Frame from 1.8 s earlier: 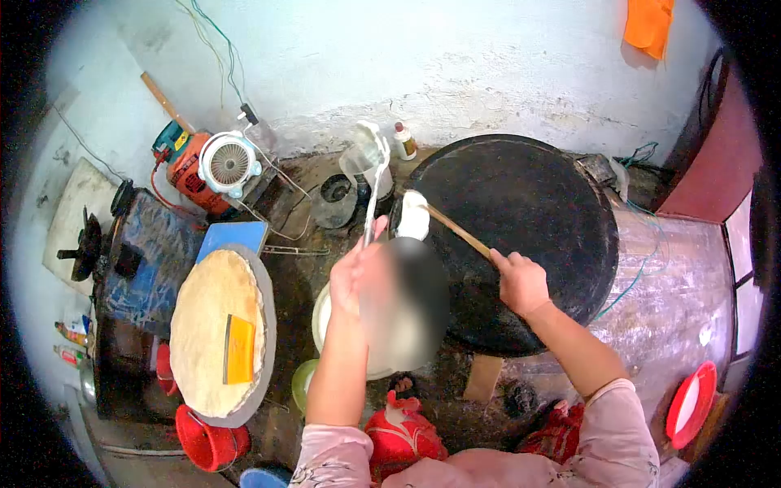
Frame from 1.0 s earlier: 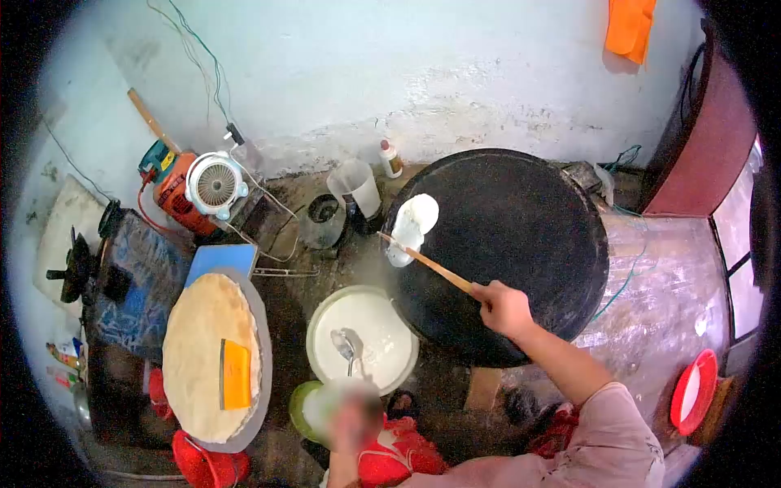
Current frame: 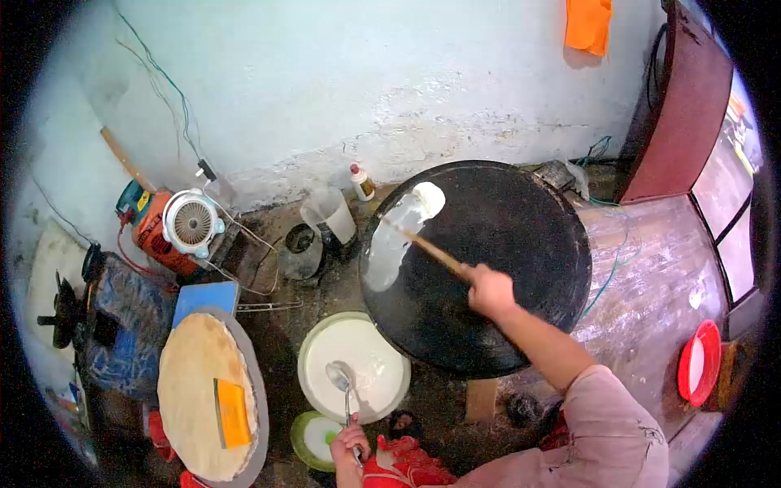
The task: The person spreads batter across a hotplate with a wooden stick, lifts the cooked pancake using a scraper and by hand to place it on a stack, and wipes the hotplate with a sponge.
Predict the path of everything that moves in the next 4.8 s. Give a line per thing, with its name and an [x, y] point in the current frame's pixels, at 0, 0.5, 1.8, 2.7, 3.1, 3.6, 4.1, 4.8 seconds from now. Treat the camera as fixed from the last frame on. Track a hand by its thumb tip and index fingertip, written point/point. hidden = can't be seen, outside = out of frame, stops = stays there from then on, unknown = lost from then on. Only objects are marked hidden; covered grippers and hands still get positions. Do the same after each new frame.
long wooden spreading stick: [437, 254] [472, 216] [518, 205] [541, 227] [533, 231] [494, 248] [491, 257] [468, 285]
metal ladle: [347, 400] [348, 404] [342, 404] [346, 413] [347, 416] [344, 421] [344, 427] [340, 430]
left hand: [348, 427]/[355, 414] [349, 427]/[355, 416] [342, 429]/[342, 429] [346, 443]/[342, 452] [345, 441]/[352, 450] [342, 443]/[354, 432] [341, 446]/[351, 436] [340, 450]/[352, 439]
right hand: [476, 283]/[469, 265] [490, 260]/[488, 240] [529, 247]/[535, 230] [555, 240]/[548, 239] [560, 255]/[555, 248] [514, 267]/[510, 258] [521, 277]/[516, 270] [496, 310]/[491, 302]

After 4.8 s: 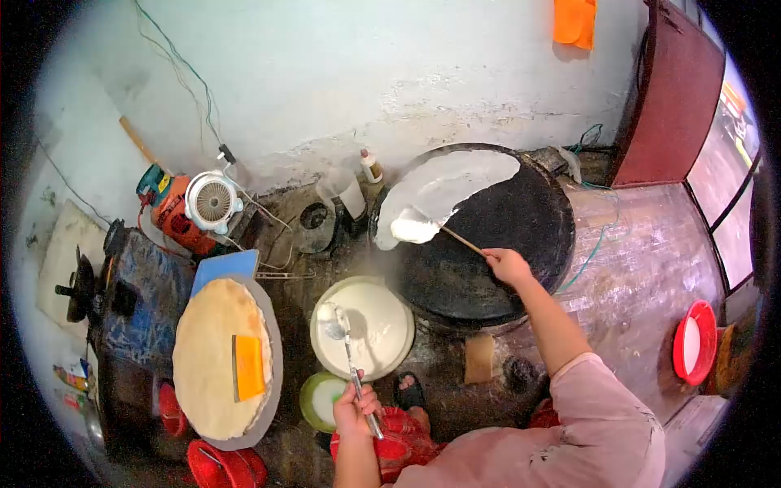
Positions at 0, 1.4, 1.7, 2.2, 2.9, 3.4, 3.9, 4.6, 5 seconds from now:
long wooden spreading stick: [461, 239] [402, 297] [409, 299] [410, 315] [458, 316] [478, 331] [546, 288] [558, 290] [561, 253]
metal ladle: [350, 364] [335, 380] [336, 383] [340, 386] [346, 386] [354, 383] [367, 377] [386, 353] [387, 346]
left hand: [349, 383]/[360, 372] [332, 403]/[343, 392] [332, 404]/[343, 393] [334, 404]/[345, 394] [343, 402]/[354, 393] [349, 398]/[361, 390] [361, 392]/[373, 382] [379, 371]/[391, 361] [382, 361]/[393, 351]
right hand: [486, 261]/[482, 255] [408, 351]/[415, 318] [409, 353]/[423, 319] [419, 366]/[424, 335] [471, 373]/[470, 341] [496, 363]/[493, 343] [561, 325]/[561, 305] [587, 303]/[580, 283] [586, 264]/[575, 255]

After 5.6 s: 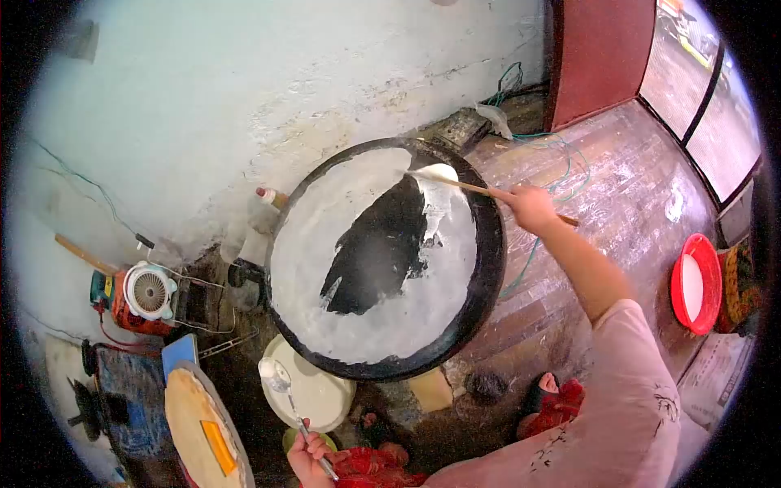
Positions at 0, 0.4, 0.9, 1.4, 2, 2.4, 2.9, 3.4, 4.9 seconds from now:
long wooden spreading stick: [488, 192] [488, 172] [468, 185] [410, 231] [386, 258] [376, 289] [405, 315] [378, 309] [476, 233]
metal ladle: [295, 415] [294, 407] [295, 416] [293, 430] [290, 439] [287, 442] [287, 445] [289, 446] [296, 440]
left hand: [299, 432]/[306, 431] [299, 432]/[304, 426] [299, 439]/[303, 434] [294, 446]/[299, 436] [289, 455]/[295, 446] [289, 457]/[296, 445] [289, 458]/[293, 450] [291, 460]/[298, 449] [296, 453]/[303, 444]
right hand: [510, 203]/[493, 193] [527, 186]/[503, 171] [491, 212]/[482, 205] [454, 251]/[448, 245] [418, 272]/[415, 263] [411, 301]/[409, 291] [426, 322]/[417, 308] [416, 348]/[405, 331] [498, 252]/[491, 239]

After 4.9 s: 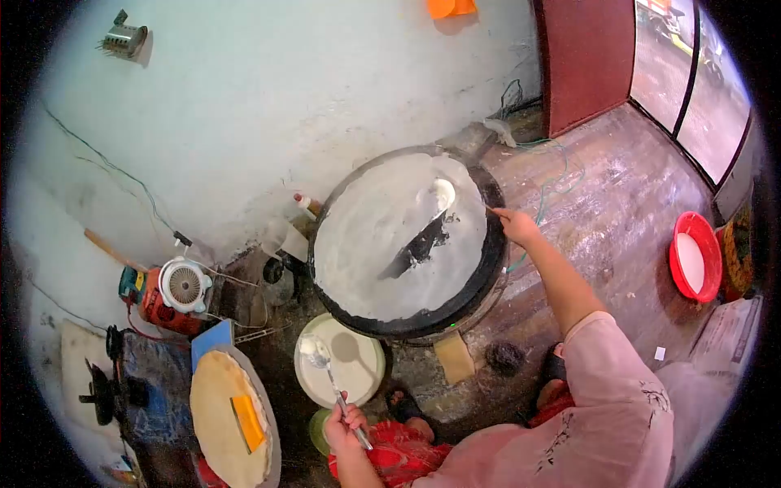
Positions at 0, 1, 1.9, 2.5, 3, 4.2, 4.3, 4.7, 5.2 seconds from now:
long wooden spreading stick: [484, 206] [492, 242] [427, 314] [418, 314] [440, 283] [478, 299] [483, 296] [483, 281] [445, 309]
metal ladle: [336, 390] [339, 390] [347, 387] [366, 334] [318, 347] [326, 399] stops
left hand: [334, 403]/[342, 393] [336, 405]/[344, 395] [346, 412]/[351, 400] [377, 352]/[379, 347] [312, 373]/[325, 352] [301, 375]/[308, 364] [321, 369]/[329, 360] [341, 369]/[351, 362] [344, 371]/[356, 363]
right hand: [503, 220]/[496, 211] [508, 264]/[502, 258] [449, 328]/[446, 318] [439, 343]/[438, 329] [449, 309]/[447, 297] [496, 336]/[500, 313] [497, 331]/[501, 308] [497, 301]/[492, 287] [477, 325]/[472, 310]

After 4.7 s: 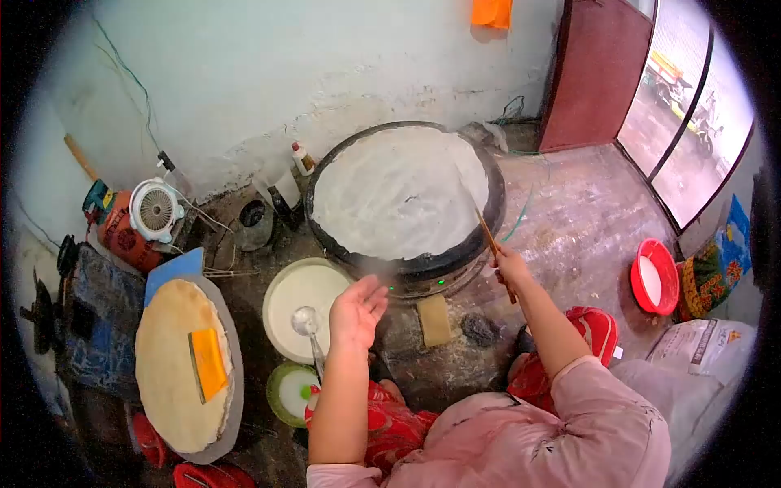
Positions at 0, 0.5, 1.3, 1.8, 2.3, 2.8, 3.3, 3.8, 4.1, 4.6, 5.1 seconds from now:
long wooden spreading stick: [487, 234] [455, 250] [446, 257] [473, 240] [472, 259] [415, 213] [397, 179] [386, 169] [400, 180] [361, 181] [411, 202]
left hand: [363, 281]/[372, 277] [370, 281]/[380, 276] [370, 282]/[380, 275] [374, 281]/[383, 276] [385, 284]/[395, 279] [415, 281]/[424, 277] [406, 276]/[416, 269] [407, 272]/[414, 266] [412, 274]/[419, 267] [412, 275]/[421, 268] [410, 282]/[421, 272]
right hand: [498, 253]/[493, 242] [483, 269]/[477, 256] [480, 270]/[472, 261] [496, 271]/[492, 255] [501, 285]/[496, 274] [457, 247]/[453, 230] [431, 198]/[427, 190] [427, 199]/[422, 195] [438, 201]/[431, 195] [404, 211]/[399, 206] [451, 226]/[446, 220]

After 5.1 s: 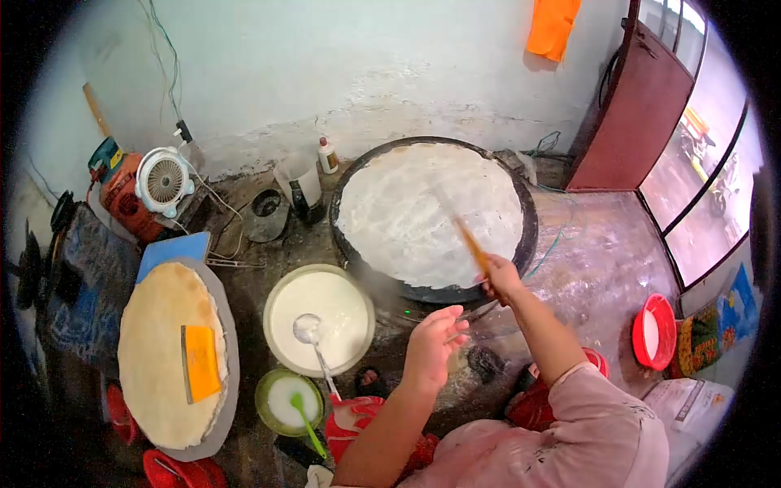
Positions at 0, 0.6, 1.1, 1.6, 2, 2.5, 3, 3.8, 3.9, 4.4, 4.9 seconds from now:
long wooden spreading stick: [471, 242] [470, 241] [503, 270] [496, 262] [497, 283] [461, 298] [365, 316] [342, 327] stops
yellow plastic scraper: [200, 362] [200, 362] [200, 362] [200, 362] [200, 362] [200, 362] [200, 362] [200, 362] [200, 362] [186, 353] [391, 387]
left hand: [446, 321]/[457, 311] [452, 323]/[461, 314] [453, 324]/[460, 315] [447, 328]/[453, 319] [449, 330]/[456, 320] [451, 330]/[460, 325] [449, 327]/[457, 317] [224, 349]/[212, 335] [219, 353]/[191, 351] [195, 381]/[184, 382] [399, 427]/[373, 396]
right hand: [486, 262]/[481, 254] [486, 279]/[483, 265] [520, 302]/[516, 289] [508, 303]/[506, 289] [527, 319]/[523, 303] [499, 340]/[488, 332] [391, 349]/[389, 338] [438, 394]/[434, 389] [442, 394]/[439, 390] [421, 396]/[417, 391] [422, 379]/[418, 369]

